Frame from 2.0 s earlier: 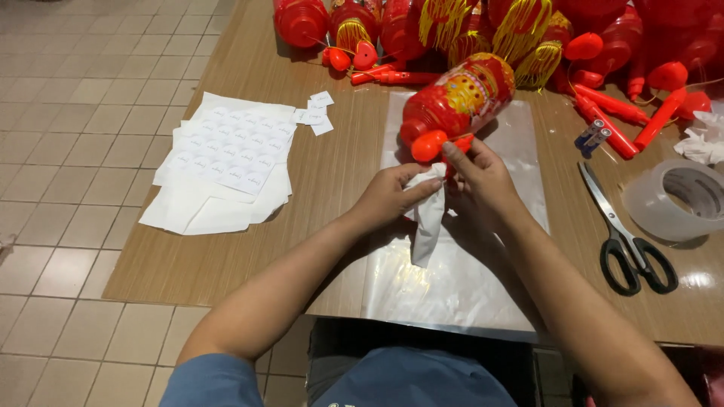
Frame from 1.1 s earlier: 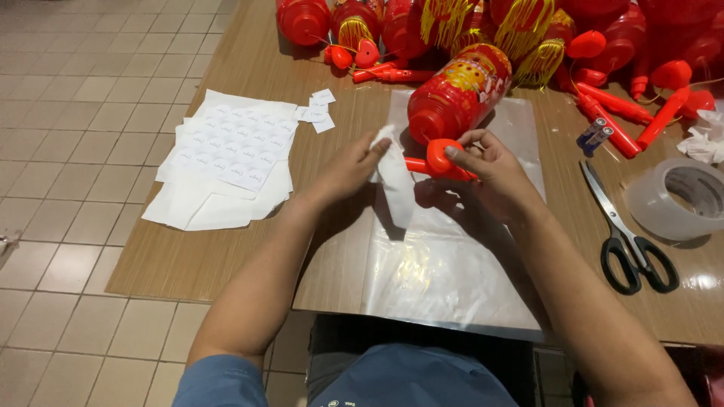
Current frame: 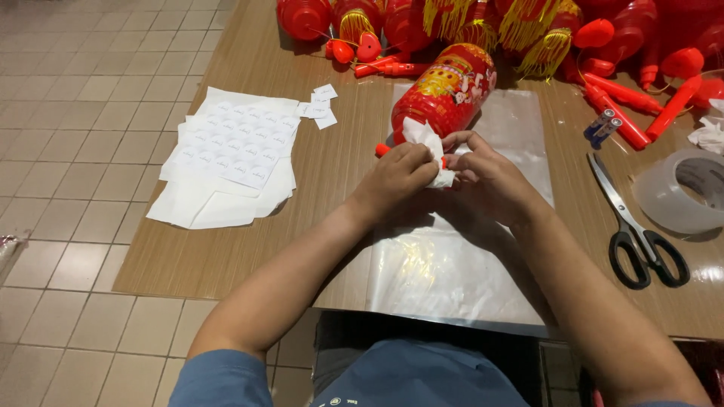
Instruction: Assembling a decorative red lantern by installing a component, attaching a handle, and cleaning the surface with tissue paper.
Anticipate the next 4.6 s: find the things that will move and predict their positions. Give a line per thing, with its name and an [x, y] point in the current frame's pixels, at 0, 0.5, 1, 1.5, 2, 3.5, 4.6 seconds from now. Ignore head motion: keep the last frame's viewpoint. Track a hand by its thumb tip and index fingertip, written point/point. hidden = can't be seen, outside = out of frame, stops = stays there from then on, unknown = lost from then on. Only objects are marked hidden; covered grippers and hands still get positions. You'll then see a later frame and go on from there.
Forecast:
red decorated lantern: [446, 93] [442, 93] [425, 91] [446, 81] [452, 85] [455, 82] [425, 96]
red plastic lantern handle: [430, 165] [430, 170] [438, 170] [434, 174] [433, 173] [448, 153] hidden
white tissue paper: [428, 149] [430, 154] [428, 153] [415, 134] [428, 155] [426, 213] [449, 178]
left hand: [433, 173]/[442, 168] [442, 191]/[444, 149] [446, 186]/[438, 150] [414, 155]/[413, 140] [439, 183]/[438, 145] [425, 159]/[421, 140] [449, 192]/[456, 180]
right hand: [454, 167]/[444, 142] [460, 168]/[457, 137] [443, 164]/[441, 135] [444, 158]/[441, 131] [435, 168]/[439, 152] [449, 139]/[451, 137] [433, 191]/[436, 159]

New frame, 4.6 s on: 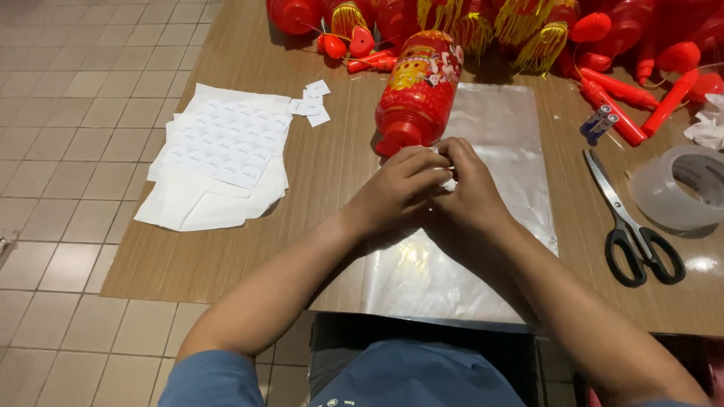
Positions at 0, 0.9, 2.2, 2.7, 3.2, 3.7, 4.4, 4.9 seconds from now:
red decorated lantern: [420, 90] [415, 90] [415, 152] [410, 139] [413, 149] [402, 154] [403, 151] [399, 136]
red plastic lantern handle: hidden [432, 168] [425, 225] [425, 225] [425, 225] [425, 225] [425, 225] [459, 207]
white tissue paper: [445, 175] [406, 156] [406, 132] [420, 139] [375, 107] [361, 102] [367, 103] [360, 100]
left hand: [445, 189]/[451, 177] [409, 148]/[413, 148] [424, 172]/[438, 129] [451, 186]/[467, 148] [385, 122]/[391, 93] [369, 115]/[377, 89] [375, 117]/[380, 94] [363, 107]/[369, 86]
right hand: [429, 188]/[431, 155] [429, 179]/[426, 153] [425, 198]/[434, 118] [433, 204]/[453, 115] [424, 217]/[445, 131] [419, 220]/[423, 131] [412, 211]/[437, 125] [444, 204]/[454, 180]

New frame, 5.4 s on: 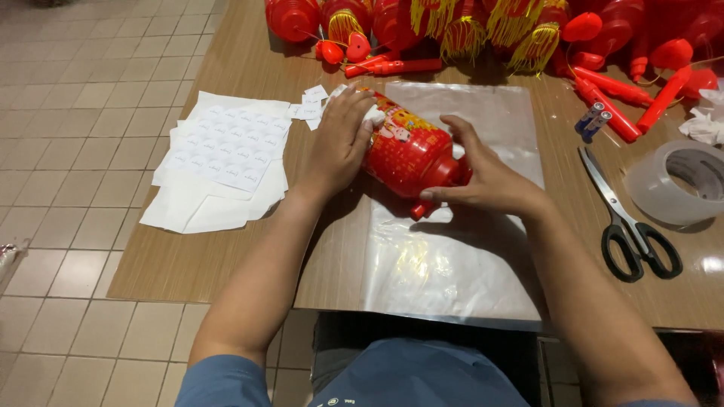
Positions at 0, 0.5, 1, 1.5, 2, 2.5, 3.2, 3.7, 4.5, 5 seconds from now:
red decorated lantern: [405, 145] [402, 155] [388, 147] [392, 157] [386, 145] [402, 157] [396, 160] [397, 157] [397, 151] [397, 151]
red plastic lantern handle: [428, 205] [395, 220] stops
white tissue paper: [365, 111] [364, 111] [394, 132] [349, 110] [391, 129] [361, 111] [370, 116] [364, 110] [373, 117] [372, 117]
left hand: [369, 122]/[378, 99] [393, 138]/[399, 109] [430, 170]/[440, 137] [382, 131]/[387, 109] [421, 171]/[435, 144] [378, 128]/[382, 105] [405, 149]/[411, 123] [377, 127]/[383, 103] [401, 147]/[413, 121] [400, 148]/[414, 121]
right hand: [418, 207]/[439, 120] [414, 218]/[433, 120] [420, 208]/[437, 126] [425, 214]/[415, 139] [407, 209]/[431, 135] [409, 217]/[425, 136] [412, 219]/[424, 131] [412, 213]/[431, 133] [410, 208]/[429, 128] [411, 209]/[429, 127]

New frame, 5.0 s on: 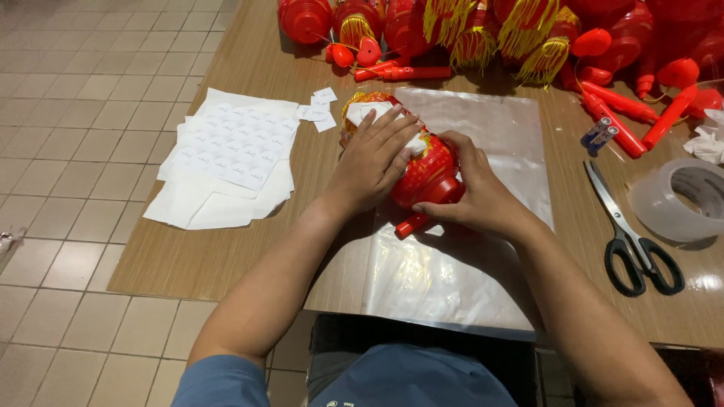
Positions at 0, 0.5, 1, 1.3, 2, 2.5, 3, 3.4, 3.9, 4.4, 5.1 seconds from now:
white tissue paper: [382, 121] [375, 117] [374, 115] [375, 115] [375, 116] [375, 115] [368, 109] [406, 134] [378, 115] [357, 107] [368, 112]
left hand: [409, 153]/[423, 126] [401, 144]/[413, 119] [386, 133]/[395, 109] [385, 132]/[395, 108] [385, 133]/[395, 109] [389, 136]/[398, 109] [385, 129]/[394, 108] [439, 174]/[451, 143] [400, 139]/[409, 115] [367, 117]/[371, 95] [391, 138]/[402, 113]
right hand: [418, 214]/[439, 134] [417, 216]/[436, 135] [419, 217]/[435, 135] [419, 215]/[435, 133] [417, 214]/[435, 133] [419, 213]/[436, 133] [415, 219]/[431, 143] [431, 208]/[443, 133] [419, 215]/[446, 135] [411, 231]/[431, 143] [410, 221]/[432, 145]

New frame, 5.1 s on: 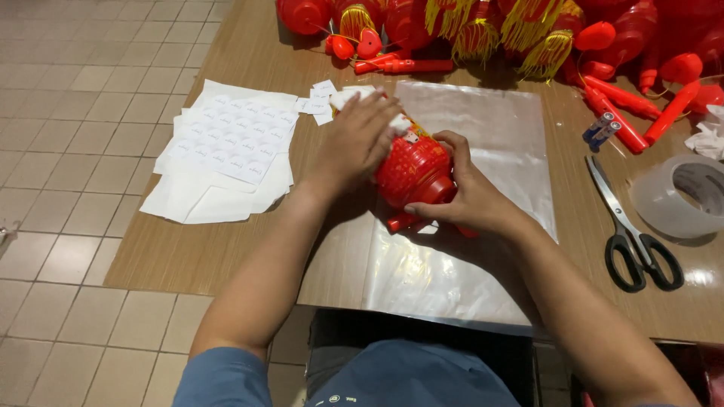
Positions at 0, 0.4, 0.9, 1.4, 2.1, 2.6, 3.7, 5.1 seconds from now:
red decorated lantern: [404, 158] [395, 146] [395, 152] [393, 151] [396, 147] [405, 151] [408, 154] [421, 123]
white tissue paper: [369, 105] [406, 129] [399, 128] [395, 121] [320, 89] [348, 101] [346, 114] [332, 99]
left hand: [392, 132]/[403, 107] [437, 172]/[454, 142] [436, 168]/[446, 139] [430, 160]/[440, 133] [304, 88]/[323, 85] [355, 102]/[366, 105] [351, 107]/[359, 123] [332, 94]/[345, 105]
right hand: [411, 217]/[434, 139] [413, 217]/[437, 136] [413, 214]/[436, 132] [414, 216]/[438, 131] [436, 207]/[441, 124] [432, 211]/[448, 126] [438, 214]/[449, 124] [441, 187]/[475, 98]

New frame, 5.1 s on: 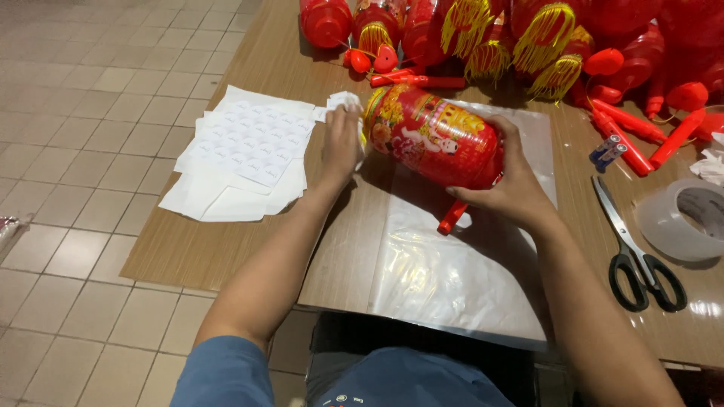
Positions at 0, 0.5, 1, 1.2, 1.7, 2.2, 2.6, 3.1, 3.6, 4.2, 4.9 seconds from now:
white tissue paper: [348, 111] [359, 118] [359, 128] [362, 134] [362, 133] [364, 133] [361, 127] [369, 140] [367, 138] [365, 123] [365, 133]
left hand: [349, 105]/[360, 117] [361, 130]/[367, 103] [364, 122]/[362, 121] [373, 115]/[370, 120] [378, 118]/[380, 128] [377, 120]/[381, 130] [380, 121]/[379, 120] [381, 114]/[385, 127] [376, 122]/[371, 147] [379, 122]/[377, 124] [381, 129]/[379, 130]

